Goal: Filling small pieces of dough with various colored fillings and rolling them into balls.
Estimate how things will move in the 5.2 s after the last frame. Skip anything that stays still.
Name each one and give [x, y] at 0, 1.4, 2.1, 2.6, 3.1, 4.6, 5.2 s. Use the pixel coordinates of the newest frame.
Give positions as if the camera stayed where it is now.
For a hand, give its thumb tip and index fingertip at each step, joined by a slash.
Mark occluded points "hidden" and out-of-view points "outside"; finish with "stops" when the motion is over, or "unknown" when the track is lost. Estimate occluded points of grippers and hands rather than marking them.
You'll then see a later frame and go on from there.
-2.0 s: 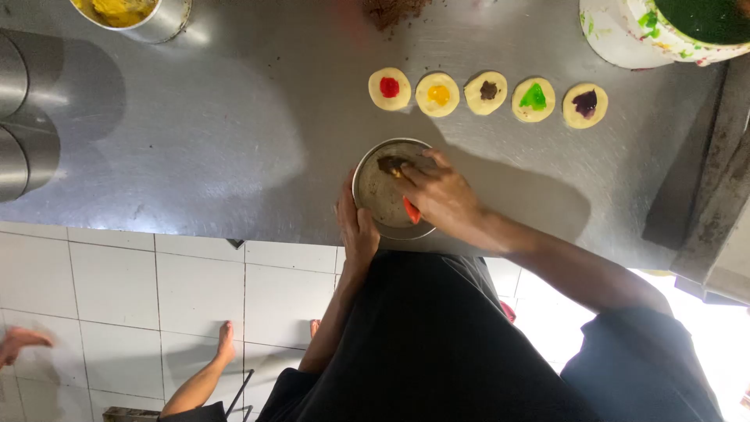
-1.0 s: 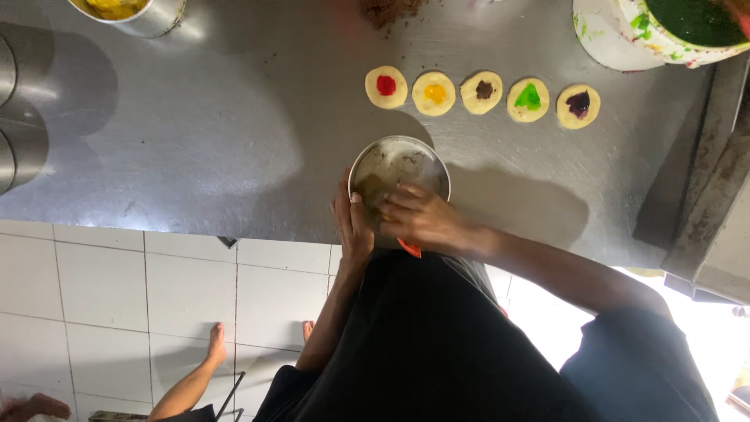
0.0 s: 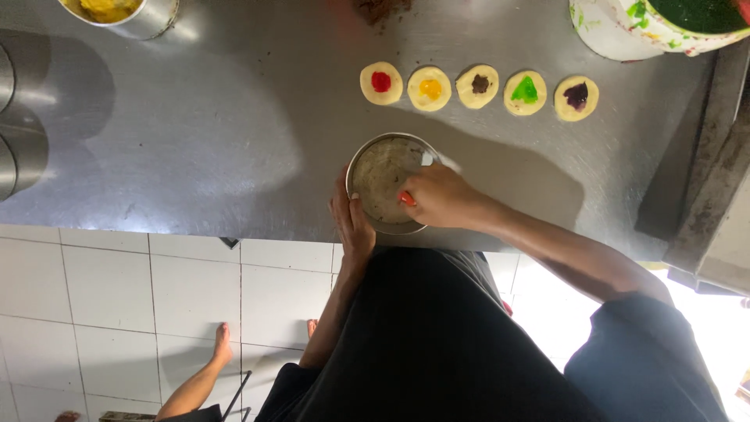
round metal baking tin: [395, 183] [380, 176] [378, 187] [376, 185] [374, 183] [374, 183] [358, 163]
pastry brush with orange handle: [417, 182] [383, 195] [393, 219] [407, 195] [373, 201] [376, 186] [370, 162]
left hand: [352, 195]/[349, 167] [327, 199]/[317, 156] [346, 192]/[328, 163] [342, 180]/[331, 155] [331, 168]/[327, 151] [326, 187]/[320, 159] [307, 200]/[293, 157]
right hand: [406, 204]/[416, 206] [374, 197]/[363, 191] [388, 220]/[382, 208] [414, 200]/[404, 190] [384, 223]/[368, 211] [363, 188]/[350, 181] [392, 159]/[374, 151]

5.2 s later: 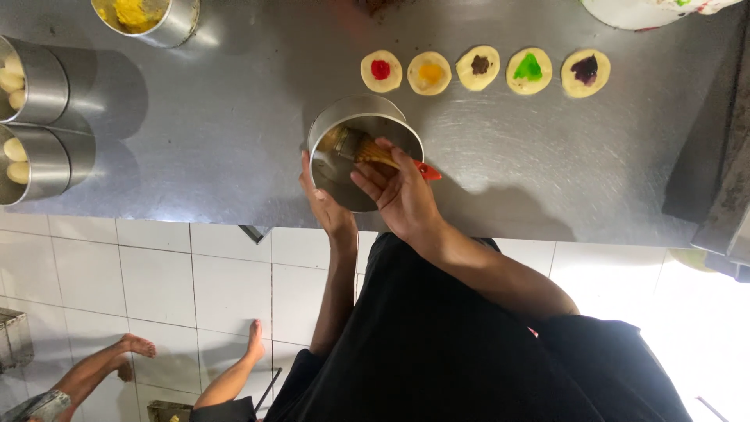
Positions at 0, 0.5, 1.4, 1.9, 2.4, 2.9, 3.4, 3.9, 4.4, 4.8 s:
round metal baking tin: [366, 155] [365, 159] [376, 173] [382, 173] [379, 174] [387, 173] [383, 175] [386, 173] [378, 171] [368, 163]
pastry brush with orange handle: [377, 154] [378, 180] [377, 187] [391, 201] [385, 187] [367, 195] [402, 189] [398, 204] [391, 182] [430, 95]
left hand: [315, 190]/[307, 153] [312, 198]/[305, 154] [322, 157]/[327, 142] [337, 163]/[333, 143] [332, 165]/[331, 144] [335, 167]/[338, 146] [335, 167]/[335, 146] [337, 167]/[335, 147] [327, 168]/[329, 147] [313, 166]/[319, 156]
right hand: [398, 150]/[380, 143] [371, 176]/[361, 176] [383, 211]/[374, 191] [390, 215]/[398, 205] [375, 190]/[370, 194] [380, 217]/[350, 201] [409, 202]/[389, 188] [397, 221]/[396, 208] [388, 179]/[379, 177] [448, 83]/[434, 77]

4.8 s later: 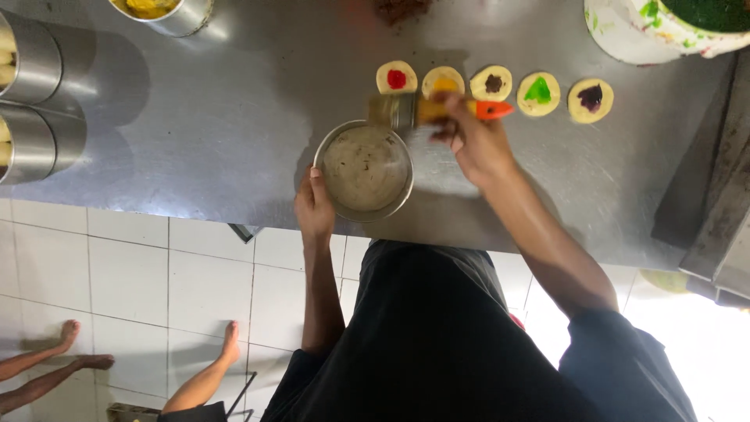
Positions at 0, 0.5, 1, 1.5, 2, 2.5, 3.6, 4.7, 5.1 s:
round metal baking tin: [364, 170] [343, 163] [338, 158] [345, 150] stops
pastry brush with orange handle: [436, 110] [326, 21] [332, 15] stops
dough piece with red filling: [396, 80] [396, 80] [396, 80] [396, 80] [392, 89] [408, 102] [477, 174] stops
left hand: [312, 170]/[317, 160] [291, 169]/[300, 162] [288, 163]/[294, 156] [294, 156]/[299, 148] [278, 167]/[283, 154] [281, 178]/[291, 157] [464, 190]/[463, 157] [455, 185]/[462, 160] [458, 183]/[464, 160]
right hand: [455, 100]/[441, 93] [352, 13]/[339, 11] [348, 24]/[335, 36] [396, 73]/[388, 58] [400, 77]/[396, 74] [413, 80]/[404, 81] [477, 194]/[475, 155] [477, 177]/[474, 169] [465, 192]/[481, 162]

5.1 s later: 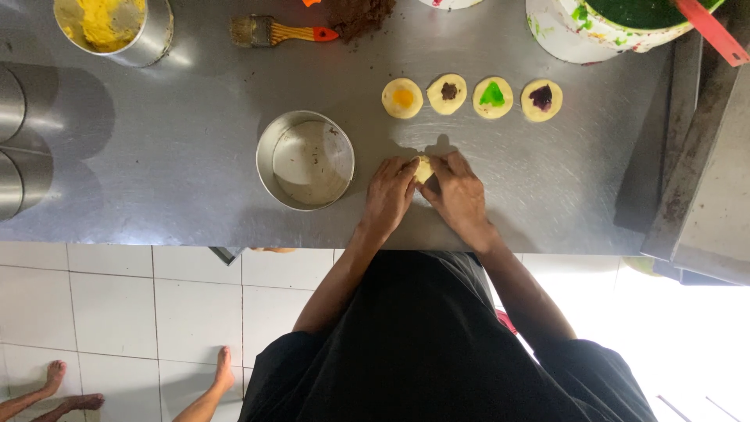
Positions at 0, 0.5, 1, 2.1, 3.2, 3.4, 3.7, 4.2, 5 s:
dough piece with red filling: [423, 169] [423, 172] [424, 174] [415, 146] [388, 175] [383, 180] [386, 180] [379, 173] [311, 154]
left hand: [413, 181]/[416, 158] [421, 176]/[418, 171] [422, 175]/[418, 174] [361, 150]/[413, 136] [307, 147]/[386, 87] [307, 146]/[384, 91] [314, 135]/[397, 100] [296, 151]/[362, 95] [229, 172]/[211, 156]
right hand: [420, 189]/[431, 158] [429, 176]/[427, 172] [431, 173]/[435, 172] [423, 155]/[431, 152] [372, 203]/[403, 145] [376, 200]/[392, 140] [382, 205]/[360, 143] [368, 207]/[379, 131] [299, 174]/[281, 151]

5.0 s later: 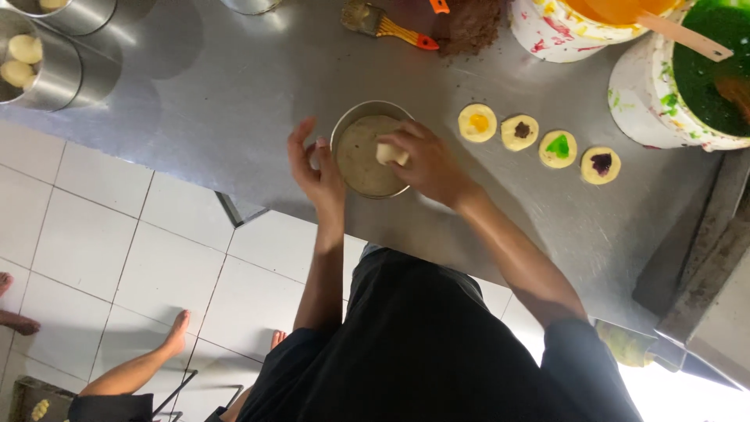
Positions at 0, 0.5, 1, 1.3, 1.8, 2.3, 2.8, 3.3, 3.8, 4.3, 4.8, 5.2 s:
dough piece with red filling: [391, 152] [355, 140] [357, 140] [367, 146] stops
dough piece with yellow filling: [477, 123] [477, 123] [477, 123] [477, 123] [481, 129] [486, 137] [490, 195] [491, 199] [492, 198] [499, 200] [494, 204] [487, 213]
left hand: [320, 142]/[310, 121] [330, 148]/[323, 127] [330, 149]/[321, 130] [356, 148]/[345, 126] [448, 181]/[454, 162] [463, 188]/[470, 170] [484, 214]/[481, 175] [476, 217]/[487, 184] [480, 217]/[489, 182] [490, 213]/[501, 184] [494, 205]/[494, 194] [483, 209]/[484, 203]
right hand: [388, 165]/[380, 138] [364, 146]/[352, 128] [364, 153]/[357, 129] [484, 107]/[479, 85] [494, 119]/[484, 116] [497, 122]/[485, 121] [507, 208]/[500, 192] [494, 220]/[507, 187] [488, 219]/[505, 189] [496, 217]/[511, 189] [501, 207]/[504, 194] [498, 212]/[497, 207]

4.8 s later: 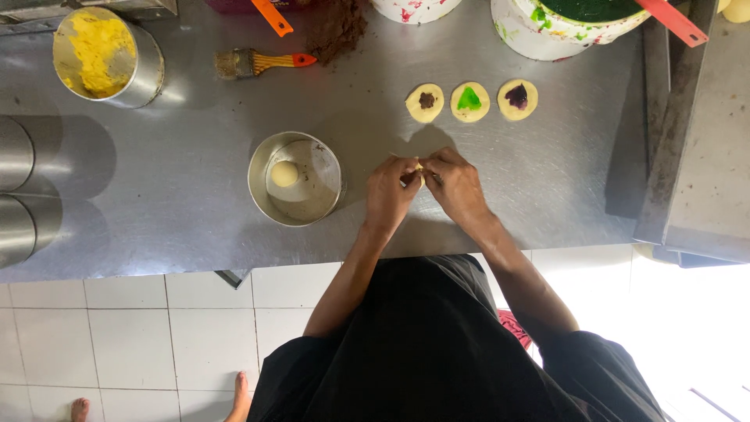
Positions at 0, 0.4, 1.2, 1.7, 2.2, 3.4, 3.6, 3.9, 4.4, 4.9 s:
dough piece with yellow filling: [418, 173] [418, 184] [427, 185] [424, 187] [423, 181] [376, 183] [377, 186] [376, 185] [368, 188] [355, 182]
left hand: [419, 174]/[414, 164] [414, 181]/[414, 175] [422, 192]/[423, 179] [421, 182]/[415, 162] [373, 162]/[381, 140] [312, 153]/[390, 106] [312, 152]/[388, 106] [309, 157]/[376, 103] [301, 155]/[373, 105] [280, 176]/[331, 111]
right hand: [426, 174]/[422, 160] [427, 179]/[423, 175] [431, 194]/[429, 179] [436, 197]/[428, 187] [428, 183]/[431, 178] [374, 203]/[390, 149] [377, 200]/[395, 140] [376, 208]/[386, 148] [376, 217]/[349, 157] [357, 196]/[363, 136]

